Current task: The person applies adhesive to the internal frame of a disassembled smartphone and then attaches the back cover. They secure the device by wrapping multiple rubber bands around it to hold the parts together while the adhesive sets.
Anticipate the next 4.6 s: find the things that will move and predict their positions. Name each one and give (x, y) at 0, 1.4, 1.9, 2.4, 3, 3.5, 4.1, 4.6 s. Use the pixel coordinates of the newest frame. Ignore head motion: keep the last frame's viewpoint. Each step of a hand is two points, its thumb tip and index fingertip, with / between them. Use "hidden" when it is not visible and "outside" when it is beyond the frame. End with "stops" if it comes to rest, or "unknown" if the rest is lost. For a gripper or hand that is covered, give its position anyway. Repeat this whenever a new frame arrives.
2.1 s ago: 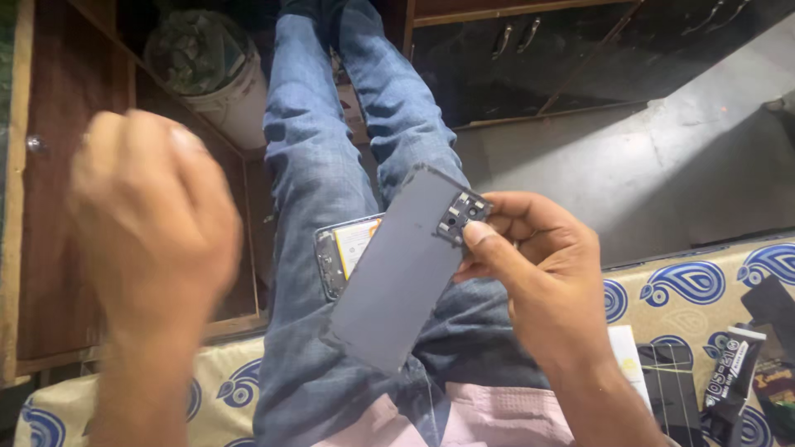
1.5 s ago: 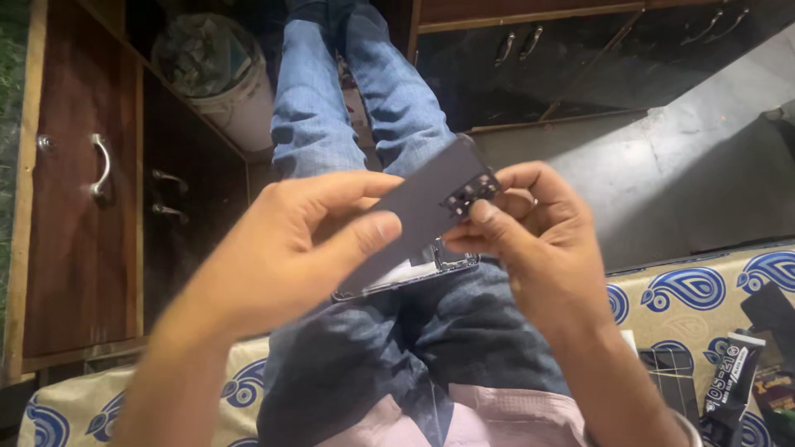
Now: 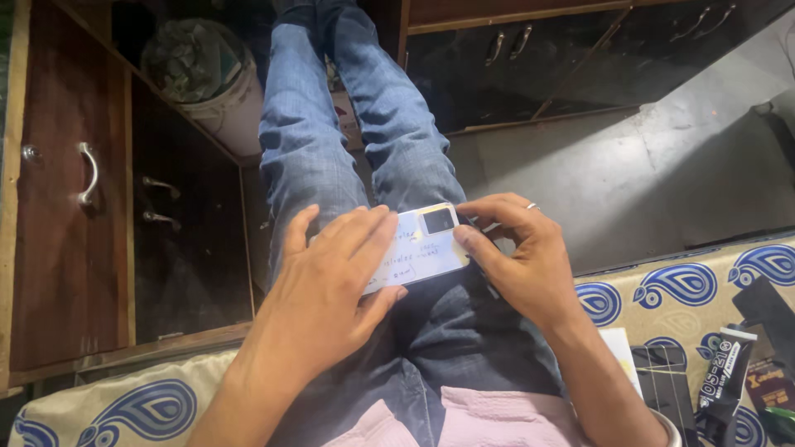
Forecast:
phone back cover: (397, 251) (441, 244) (451, 241) (450, 243) (449, 246) hidden hidden hidden
smartphone: (397, 253) (445, 249) (455, 248) (462, 253) (471, 259) (470, 256) (454, 247) (436, 241)
left hand: (397, 293)/(389, 214) (408, 279)/(416, 248) (388, 271)/(393, 244) (465, 288)/(478, 259) (425, 283)/(426, 228) (425, 239)/(426, 209) (438, 236)/(432, 210) (415, 236)/(405, 201)
right hand: (463, 233)/(461, 214) (499, 242)/(497, 225) (522, 250)/(529, 220) (496, 269)/(496, 246) (512, 284)/(522, 268) (506, 278)/(500, 266) (496, 275)/(479, 270) (492, 288)/(477, 275)

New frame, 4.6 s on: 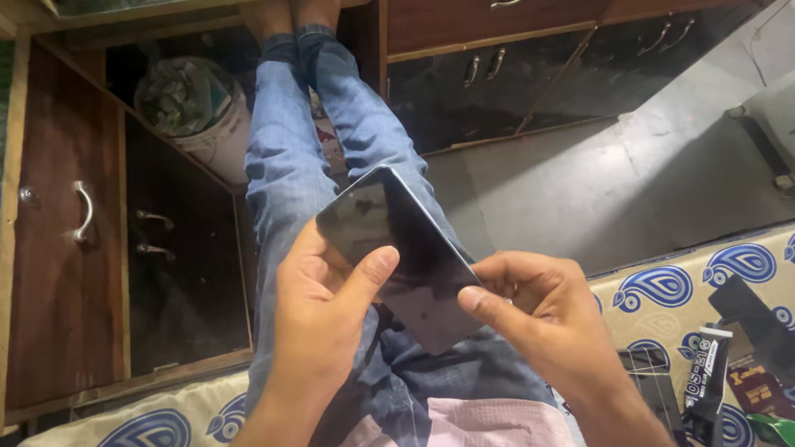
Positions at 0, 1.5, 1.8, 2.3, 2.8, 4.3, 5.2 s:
smartphone: (405, 258) (431, 247) (444, 236) (483, 186) (450, 181) outside (691, 27)
left hand: (389, 254)/(379, 222) (417, 242)/(406, 207) (431, 223)/(424, 181) (480, 172)/(470, 127) (435, 168)/(426, 118) outside (693, 7)/outside
right hand: (466, 299)/(453, 287) (512, 255)/(518, 226) (505, 241)/(496, 204) (523, 197)/(514, 173) outside outside outside

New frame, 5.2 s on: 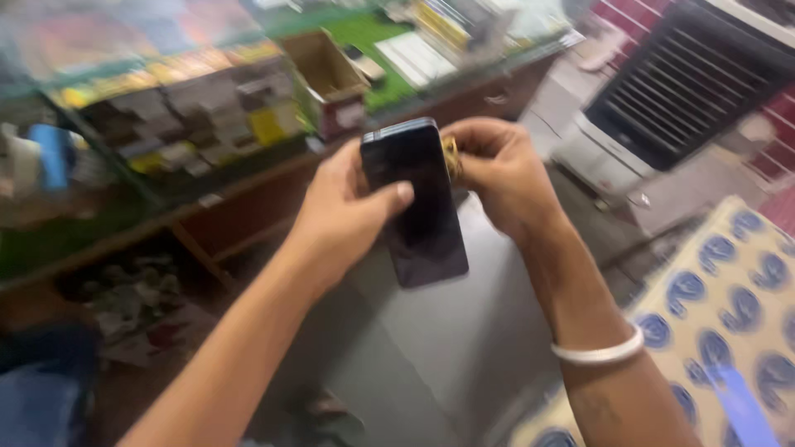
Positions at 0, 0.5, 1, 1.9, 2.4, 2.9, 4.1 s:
smartphone: (416, 202) outside outside outside outside outside outside
bunch of yellow rubber bands: (452, 159) (603, 429) outside outside outside outside hidden
left hand: (409, 192)/(406, 152) outside/(559, 412) outside outside outside outside outside
right hand: (440, 156)/(433, 146) (575, 429)/(562, 413) outside outside outside outside outside

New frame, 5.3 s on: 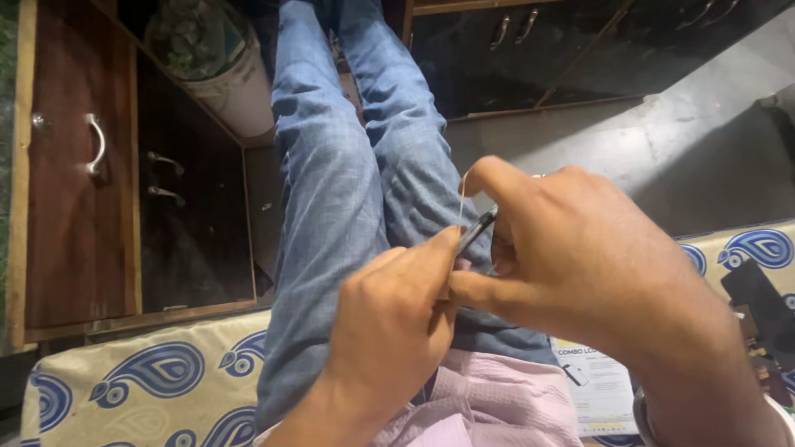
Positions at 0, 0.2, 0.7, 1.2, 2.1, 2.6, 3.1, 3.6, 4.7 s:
phone back cover: hidden hidden hidden hidden hidden hidden hidden (432, 267) (412, 269)
smartphone: (467, 241) (451, 238) (418, 267) (430, 284) (436, 285) (431, 262) (444, 259) (429, 267) (412, 269)
yellow rubber band: (462, 201) (441, 246) (423, 270) (450, 338) (468, 351) (438, 251) (453, 267) (449, 326) (455, 334)
left hand: (445, 287)/(457, 226) (440, 267)/(438, 217) (391, 226)/(402, 188) (464, 228)/(431, 174) (479, 252)/(438, 169) (419, 185)/(461, 185) (403, 175)/(450, 173) (463, 252)/(464, 203) (364, 237)/(420, 122)
right hand: (451, 280)/(477, 192) (439, 285)/(495, 210) (473, 350)/(473, 268) (464, 357)/(448, 264) (438, 394)/(448, 280) (500, 342)/(505, 323) (522, 371)/(501, 341) (475, 415)/(468, 349) (559, 409)/(530, 348)

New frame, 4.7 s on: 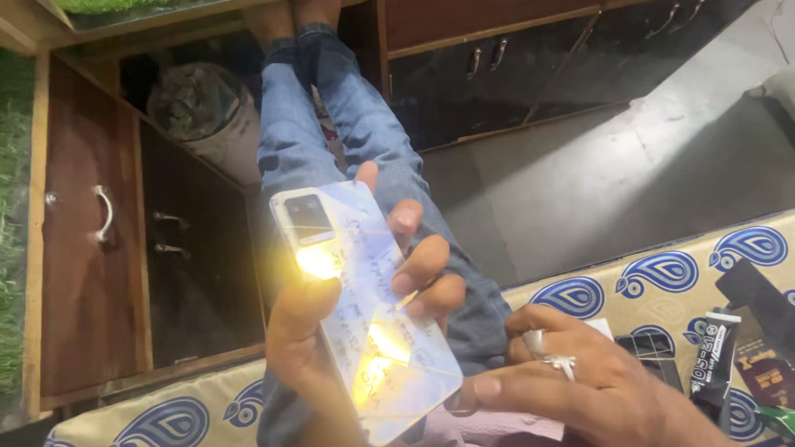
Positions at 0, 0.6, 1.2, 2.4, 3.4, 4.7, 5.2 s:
phone back cover: (363, 310) (424, 330) (386, 315) hidden hidden hidden hidden
smartphone: (363, 310) (424, 330) (386, 315) (419, 303) (437, 320) (431, 315) (429, 322)
yellow rubber band: (416, 366) (477, 346) hidden (424, 318) hidden (434, 325) (429, 329)
left hand: (310, 288)/(363, 172) (383, 299)/(416, 205) (330, 297)/(381, 182) (382, 282)/(351, 195) (409, 321)/(414, 283) (415, 290)/(397, 240) (404, 280)/(392, 245)
right hand: (517, 433)/(487, 374) (566, 416)/(547, 379) (528, 415)/(497, 382) (468, 377)/(480, 347) (475, 349)/(485, 333) (473, 353)/(482, 333) (467, 360)/(474, 339)

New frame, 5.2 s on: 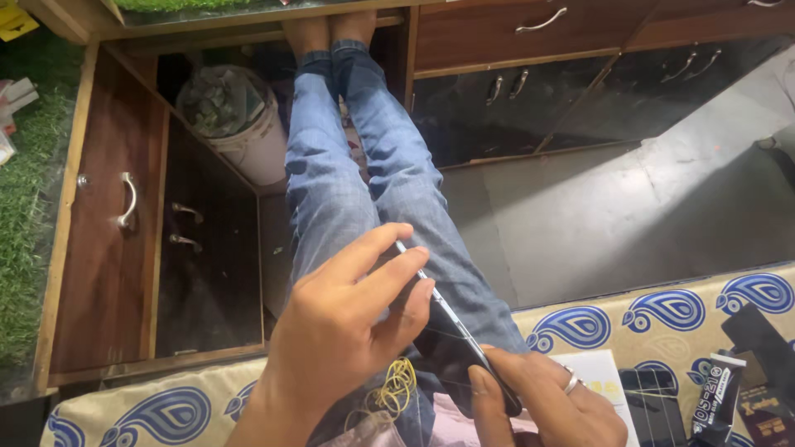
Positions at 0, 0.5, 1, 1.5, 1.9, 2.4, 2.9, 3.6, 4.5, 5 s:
phone back cover: hidden hidden hidden hidden (411, 254) (416, 280) (420, 274) (444, 317) (405, 280) (441, 342)
smartphone: (450, 329) (423, 286) (369, 261) (388, 259) (411, 259) (416, 283) (423, 277) (444, 317) (408, 280) (441, 342)
yellow rubber band: (450, 335) (426, 284) (379, 257) (401, 263) hidden hidden hidden hidden hidden hidden
yellow rubber band: hidden hidden hidden (502, 288) (514, 291) (534, 295) (476, 301) (491, 293) (477, 306) (469, 314)
yellow rubber band: hidden hidden hidden hidden hidden hidden hidden hidden (550, 276) (527, 303)
left hand: (431, 285)/(422, 250) (387, 273)/(390, 241) (341, 249)/(336, 211) (375, 252)/(378, 222) (391, 284)/(404, 253) (410, 320)/(424, 281) (410, 307)/(415, 271) (465, 348)/(478, 317) (420, 307)/(423, 223) (431, 382)/(456, 261)
right hand: (482, 371)/(492, 351) (518, 323)/(476, 311) outside/(385, 443) (504, 308)/(503, 302) (515, 365)/(478, 308) (499, 363)/(496, 254) (482, 363)/(478, 371) (490, 381)/(503, 329) (569, 301)/(531, 307) (523, 375)/(491, 278)

